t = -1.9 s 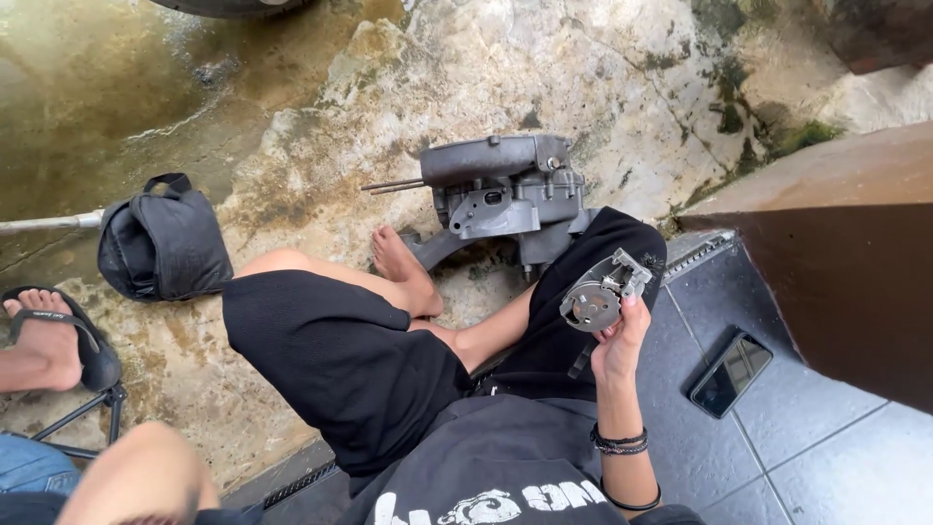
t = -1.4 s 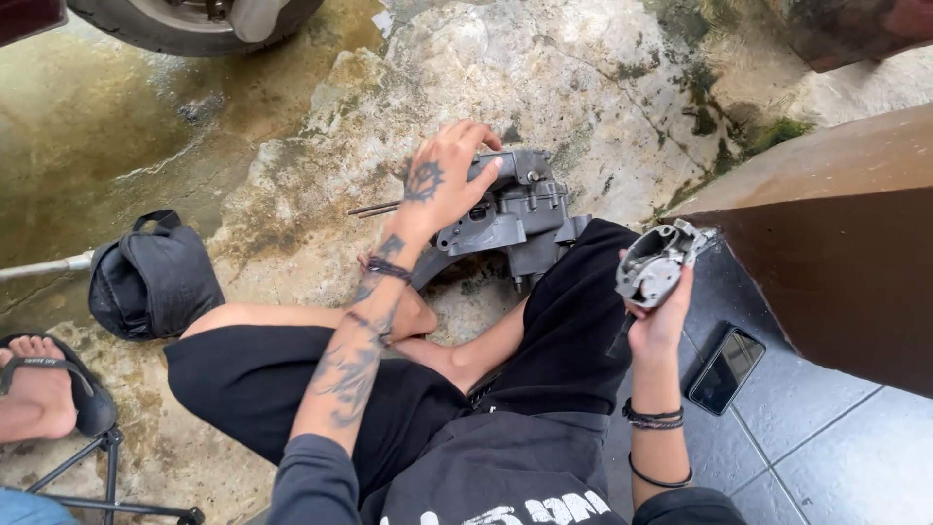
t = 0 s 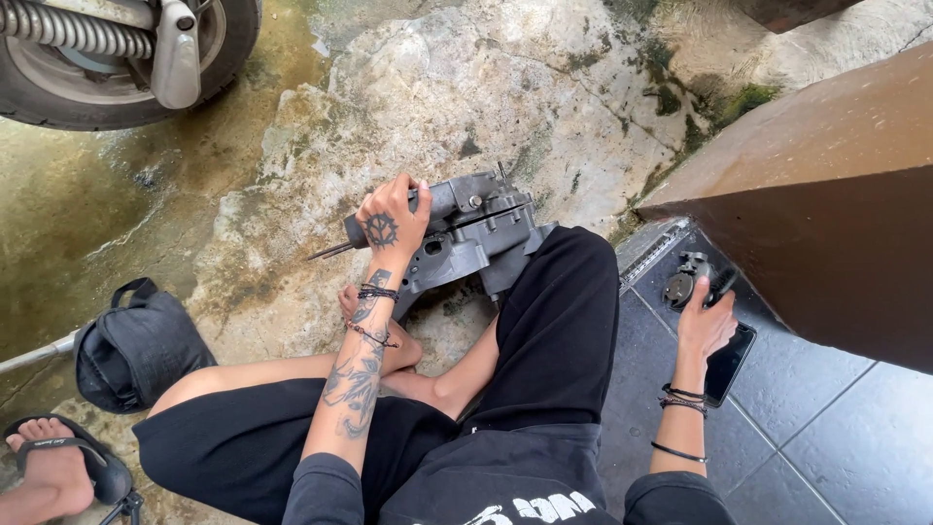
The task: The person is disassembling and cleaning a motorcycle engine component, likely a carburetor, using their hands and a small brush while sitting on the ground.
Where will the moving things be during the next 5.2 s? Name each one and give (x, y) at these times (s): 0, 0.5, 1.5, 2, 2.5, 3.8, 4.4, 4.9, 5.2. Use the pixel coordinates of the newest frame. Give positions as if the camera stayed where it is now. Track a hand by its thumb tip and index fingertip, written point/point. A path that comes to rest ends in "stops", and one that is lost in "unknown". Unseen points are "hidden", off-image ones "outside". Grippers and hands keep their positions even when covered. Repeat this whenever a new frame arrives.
small black brush: (719, 289) (739, 278) (505, 225) (486, 222) (494, 216) (483, 221) (478, 235) (558, 207) (512, 246)
gray engine crankcase: (459, 233) (457, 239) (439, 243) (439, 241) (442, 236) (444, 241) stops
left hand: (425, 184)/(413, 198) (432, 189)/(415, 209) (407, 187)/(403, 201) (405, 186)/(402, 201) (404, 187)/(402, 204) (404, 190)/(403, 206) (402, 189)/(401, 205) (405, 190)/(402, 205) (404, 196)/(402, 209)
right hand: (707, 278)/(716, 296) (717, 274)/(730, 289) (515, 230)/(515, 221) (495, 221)/(511, 218) (494, 220)/(511, 216) (496, 225)/(514, 222) (493, 241)/(515, 244) (576, 214)/(583, 228) (520, 266)/(517, 254)

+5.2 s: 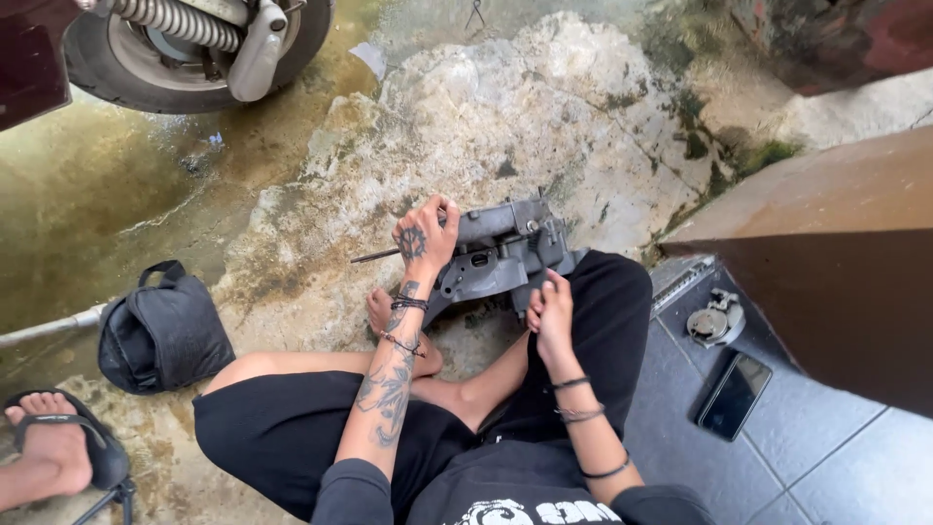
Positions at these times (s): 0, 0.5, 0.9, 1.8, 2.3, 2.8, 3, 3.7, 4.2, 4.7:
small black brush: (544, 262) (555, 254) (541, 240) (543, 236) (545, 238) (548, 224) (546, 217) (545, 248) (550, 233) (551, 230)
right hand: (550, 282)/(547, 271) (549, 270)/(550, 261) (542, 255)/(542, 248) (551, 259)/(549, 246) (553, 263)/(546, 244) (554, 252)/(548, 236) (550, 242)/(547, 226) (568, 269)/(555, 253) (567, 231)/(576, 231) (568, 234)/(575, 234)

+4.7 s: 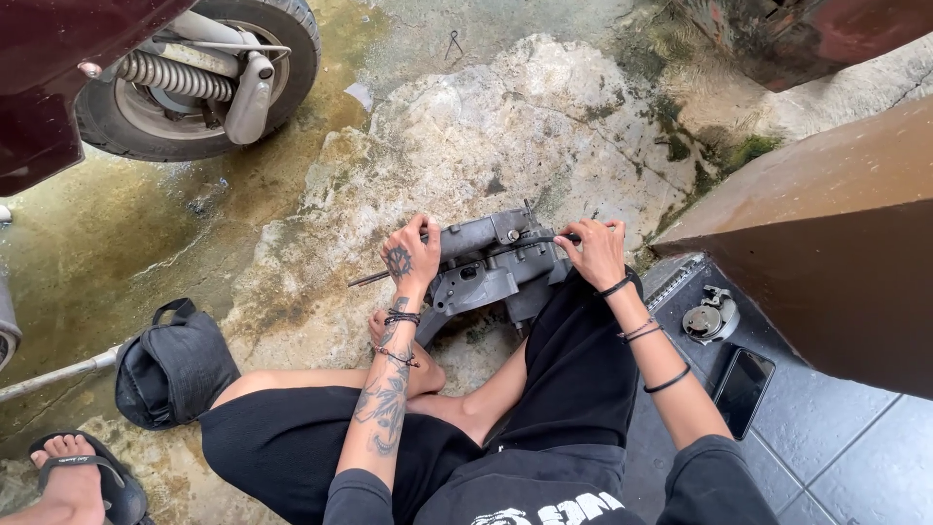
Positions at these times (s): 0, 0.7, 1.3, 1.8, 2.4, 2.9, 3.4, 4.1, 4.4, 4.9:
small black brush: (539, 241) (542, 244) (545, 243) (543, 240) (542, 250) (539, 248) (545, 252) (548, 241) (519, 258) (512, 258)
right hand: (556, 243)/(563, 242) (557, 249)/(565, 245) (561, 245)/(568, 244) (554, 239)/(565, 240) (558, 246)/(568, 248) (552, 247)/(562, 250) (564, 254)/(574, 256) (569, 247)/(575, 245) (531, 258)/(536, 254) (527, 260)/(534, 257)

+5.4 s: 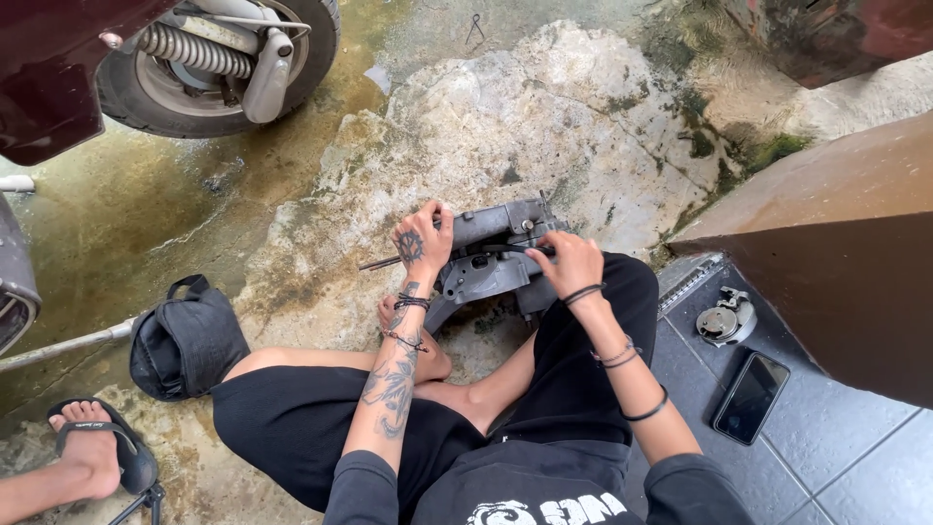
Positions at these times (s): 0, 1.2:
right hand: (529, 253)/(540, 248) (545, 240)/(552, 235)

